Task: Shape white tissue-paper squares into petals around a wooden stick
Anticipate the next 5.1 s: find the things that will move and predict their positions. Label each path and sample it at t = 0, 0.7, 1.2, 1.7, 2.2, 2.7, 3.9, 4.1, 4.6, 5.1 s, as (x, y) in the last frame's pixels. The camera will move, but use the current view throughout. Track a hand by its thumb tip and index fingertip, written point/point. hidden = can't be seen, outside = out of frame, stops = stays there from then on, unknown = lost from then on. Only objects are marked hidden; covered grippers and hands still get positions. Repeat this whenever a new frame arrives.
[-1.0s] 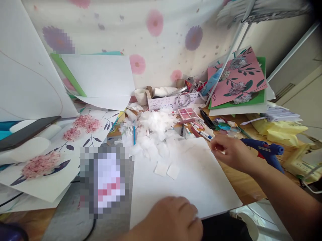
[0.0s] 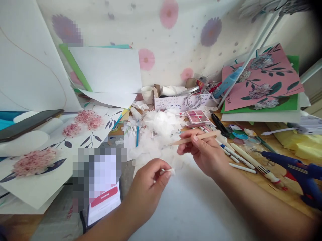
thin wooden stick: (195, 138) (204, 158) (212, 169) (215, 171) (214, 171) (216, 173) (218, 176) (217, 175) (210, 149) (219, 193)
layered white tissue-paper square: (171, 172) (163, 174) (165, 172) (166, 174) (166, 174) (166, 174) (169, 173) (168, 173) (165, 167) (167, 174)
left hand: (170, 171)/(172, 177) (169, 171)/(167, 168) (169, 169)/(168, 174) (170, 169)/(170, 176) (171, 169)/(169, 175) (168, 169)/(168, 175) (171, 175)/(169, 175) (168, 173)/(166, 178) (160, 167)/(160, 174) (164, 167)/(159, 176)
right hand: (191, 135)/(184, 138) (187, 163)/(183, 158) (187, 179)/(184, 173) (186, 181)/(183, 174) (187, 180)/(182, 178) (186, 179)/(182, 178) (184, 176)/(179, 177) (183, 174)/(178, 176) (184, 154)/(183, 157) (184, 187)/(178, 190)

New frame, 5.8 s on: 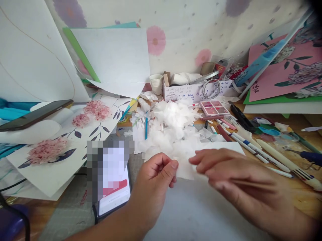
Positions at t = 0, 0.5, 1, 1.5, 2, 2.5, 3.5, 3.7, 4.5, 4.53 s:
thin wooden stick: (254, 184) (248, 184) (242, 168) (225, 147) (249, 172) (246, 176) (248, 175) stops
layered white tissue-paper square: (183, 171) (183, 173) (186, 178) (182, 173) (182, 173) (183, 176) (185, 178) (184, 177) (187, 174) (188, 174)
left hand: (176, 160)/(173, 175) (180, 162)/(179, 177) (183, 168)/(180, 181) (176, 169)/(170, 181) (181, 164)/(178, 175) (181, 168)/(177, 177) (182, 168)/(179, 175) (181, 169)/(178, 175) (187, 169)/(183, 176) (188, 170)/(184, 177)
right hand: (209, 175)/(204, 175) (201, 183)/(196, 183) (205, 176)/(201, 175) (201, 149)/(198, 150) (211, 175)/(211, 177) (208, 179)/(206, 179) (208, 178)/(204, 177) stops

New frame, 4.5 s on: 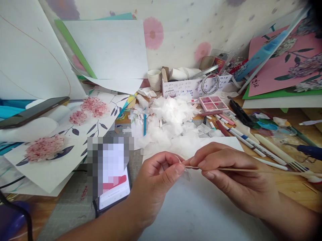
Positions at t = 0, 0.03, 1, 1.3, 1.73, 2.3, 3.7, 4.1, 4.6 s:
thin wooden stick: (244, 170) (244, 170) (214, 148) (254, 161) (251, 165) (243, 164) (242, 170) (242, 171) (242, 173)
layered white tissue-paper square: (184, 169) (185, 169) (176, 163) (175, 158) (180, 163) (173, 166) (175, 169) (176, 171) (176, 172)
left hand: (184, 165)/(180, 171) (185, 165)/(181, 172) (173, 168)/(164, 177) (173, 159)/(167, 167) (176, 157)/(173, 160) (180, 163)/(170, 154) (181, 159)/(179, 167) (180, 162)/(179, 170) (180, 162)/(180, 171)
right hand: (202, 173)/(199, 172) (202, 173)/(199, 172) (195, 149)/(191, 152) (211, 161)/(209, 160) (206, 167)/(204, 165) (203, 171)/(200, 171) (203, 174)/(199, 176) (205, 175)/(202, 177) (207, 176)/(201, 176)

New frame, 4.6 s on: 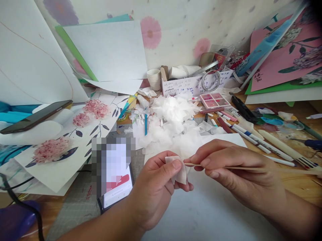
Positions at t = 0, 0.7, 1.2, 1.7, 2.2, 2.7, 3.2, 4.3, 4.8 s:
thin wooden stick: (244, 168) (247, 174) (247, 176) (250, 174) (252, 178) (250, 176) (251, 181) (264, 186) (259, 180)
left hand: (181, 160)/(181, 168) (182, 159)/(181, 170) (182, 158)/(181, 169) (182, 157)/(180, 169) (182, 158)/(180, 170) (183, 159)/(181, 169) (182, 159)/(181, 172) (188, 165)/(186, 173) (186, 159)/(184, 158)
right hand: (208, 172)/(202, 172) (208, 175)/(201, 176) (208, 175)/(201, 177) (209, 173)/(201, 175) (209, 175)/(200, 178) (209, 176)/(203, 178) (211, 177)/(203, 179) (213, 179)/(204, 182) (207, 170)/(200, 171)

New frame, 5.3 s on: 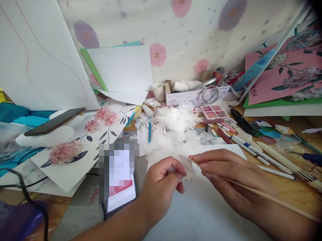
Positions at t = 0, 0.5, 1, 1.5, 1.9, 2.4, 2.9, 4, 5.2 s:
thin wooden stick: (257, 193) (250, 203) (245, 199) (244, 184) (236, 146) (234, 149) (234, 169) (240, 185) (245, 187)
layered white tissue-paper square: (186, 168) (186, 171) (185, 171) (184, 174) (183, 174) (177, 166) (177, 167) stops
left hand: (180, 172)/(183, 176) (194, 172)/(191, 176) (192, 172)/(192, 175) (190, 168)/(191, 173) (185, 166)/(185, 176) (184, 164)/(181, 162) (181, 160)/(175, 153) stops
right hand: (208, 173)/(198, 172) (202, 181)/(192, 184) (202, 181)/(191, 183) (204, 173)/(195, 173) (204, 145)/(200, 145) (201, 151)/(198, 150) (201, 173)/(199, 170) (199, 177)/(193, 177) (202, 175)/(194, 177)

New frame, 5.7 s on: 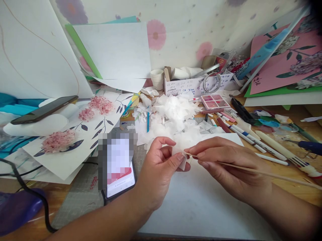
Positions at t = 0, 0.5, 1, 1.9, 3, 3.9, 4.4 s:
thin wooden stick: (249, 171) (250, 170) (246, 174) (224, 138) (227, 140) (241, 158) (234, 138)
layered white tissue-paper square: (180, 158) (184, 160) (185, 160) (182, 156) (177, 145) (182, 158) (180, 148)
left hand: (184, 152)/(175, 146) (178, 150)/(182, 162) (182, 155)/(183, 161) (176, 156)/(173, 166) (173, 144)/(175, 146) (182, 156)/(185, 159) (173, 150)/(173, 160)
right hand: (203, 162)/(196, 163) (202, 163)/(198, 163) (202, 164)/(195, 166) (199, 137)/(196, 139) (196, 145)/(194, 143) (200, 158)/(198, 159) (201, 140)/(198, 140)

